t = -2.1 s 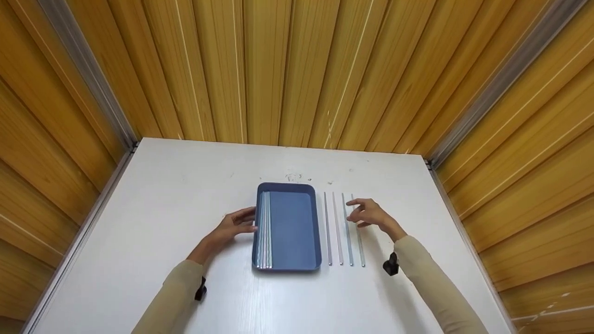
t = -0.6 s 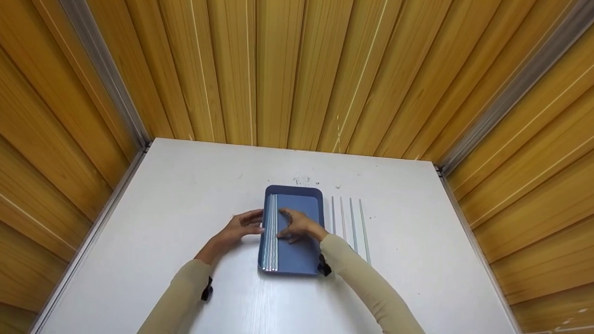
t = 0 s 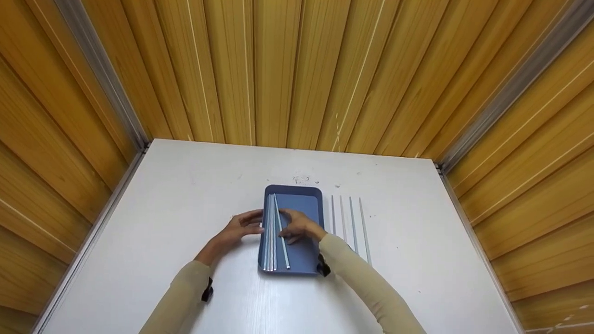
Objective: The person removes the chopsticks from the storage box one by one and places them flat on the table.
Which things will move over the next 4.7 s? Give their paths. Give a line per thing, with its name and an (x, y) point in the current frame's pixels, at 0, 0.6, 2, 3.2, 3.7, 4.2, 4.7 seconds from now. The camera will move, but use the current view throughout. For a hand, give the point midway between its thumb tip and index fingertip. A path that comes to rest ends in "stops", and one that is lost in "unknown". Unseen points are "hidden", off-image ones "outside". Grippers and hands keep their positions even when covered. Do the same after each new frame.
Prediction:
pale green chopstick: (281, 231) (289, 233) (318, 228) (353, 231) (371, 233) (376, 237) (378, 238)
right hand: (284, 226) (289, 227) (321, 221) (358, 223) (375, 227) (380, 232) (381, 233)

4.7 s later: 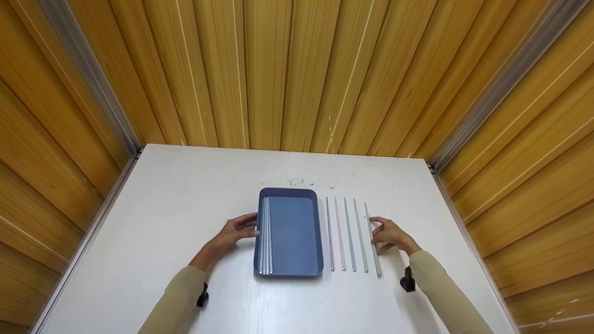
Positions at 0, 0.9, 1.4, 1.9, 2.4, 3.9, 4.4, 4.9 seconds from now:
light blue chopstick: (270, 235) (270, 235) (270, 235) (270, 235) (270, 235) (286, 237) (298, 231) (312, 226)
right hand: (376, 233) (372, 223) (341, 214) (302, 214) (275, 224) (286, 226) (300, 221) (313, 217)

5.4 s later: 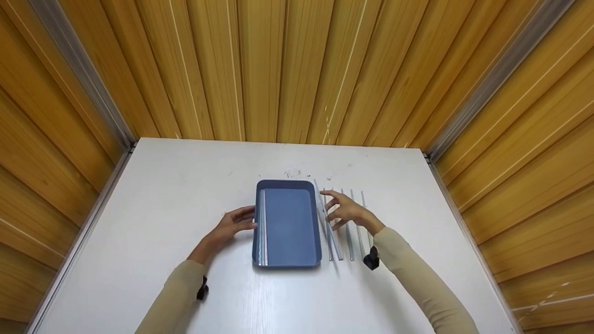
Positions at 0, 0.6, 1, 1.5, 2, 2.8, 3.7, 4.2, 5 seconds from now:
light blue chopstick: (326, 219) (352, 219) (365, 221) (383, 224) (383, 231) (380, 227) stops
right hand: (329, 208) (355, 208) (368, 210) (386, 213) (386, 222) (382, 220) (364, 212) (331, 209) (283, 220)

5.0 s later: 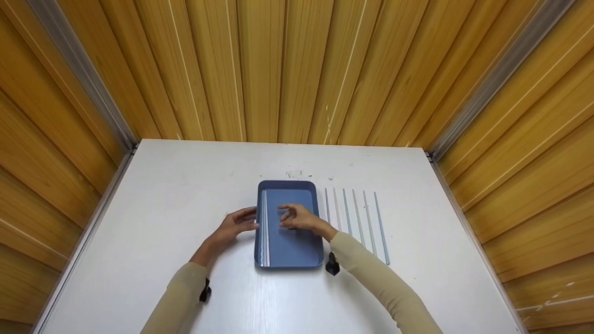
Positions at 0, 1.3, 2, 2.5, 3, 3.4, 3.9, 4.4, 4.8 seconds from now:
pink chopstick: (267, 227) (273, 225) (290, 222) (314, 213) (348, 212) (380, 217) (393, 226) stops
right hand: (284, 220) (275, 220) (293, 215) (318, 205) (354, 203) (384, 211) (398, 221) stops

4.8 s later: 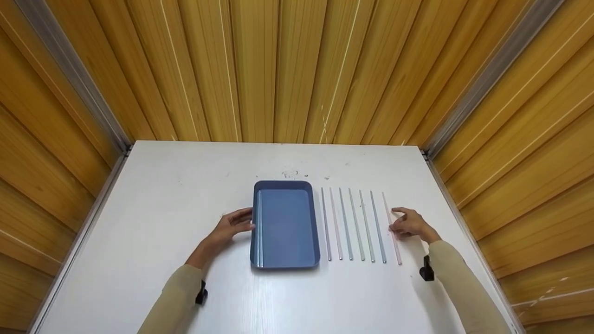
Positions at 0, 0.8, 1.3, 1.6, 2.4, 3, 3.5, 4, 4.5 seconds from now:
light blue chopstick: (261, 227) (261, 227) (261, 227) (261, 227) (261, 227) (265, 228) (271, 225) (278, 228) (299, 218)
right hand: (397, 221) (336, 199) (298, 202) (282, 213) (268, 224) (270, 227) (275, 226) (282, 228) (303, 217)

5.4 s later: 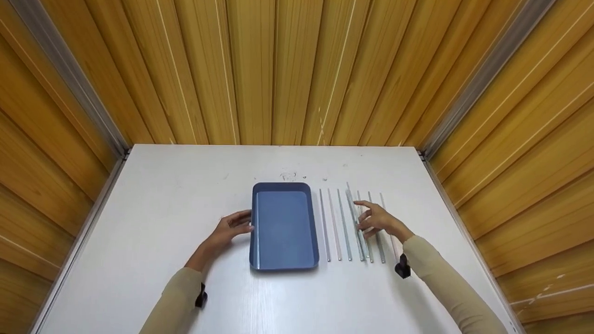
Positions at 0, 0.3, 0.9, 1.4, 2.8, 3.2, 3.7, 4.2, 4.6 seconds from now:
light blue chopstick: (356, 221) (373, 222) (400, 226) stops
light blue chopstick: (257, 229) (257, 229) (257, 229) (257, 229) (257, 229) (257, 229) (257, 229) (262, 230) (269, 231)
right hand: (362, 216) (380, 217) (405, 224) (405, 225) (311, 208) (280, 221) (264, 223) (267, 227) (271, 228)

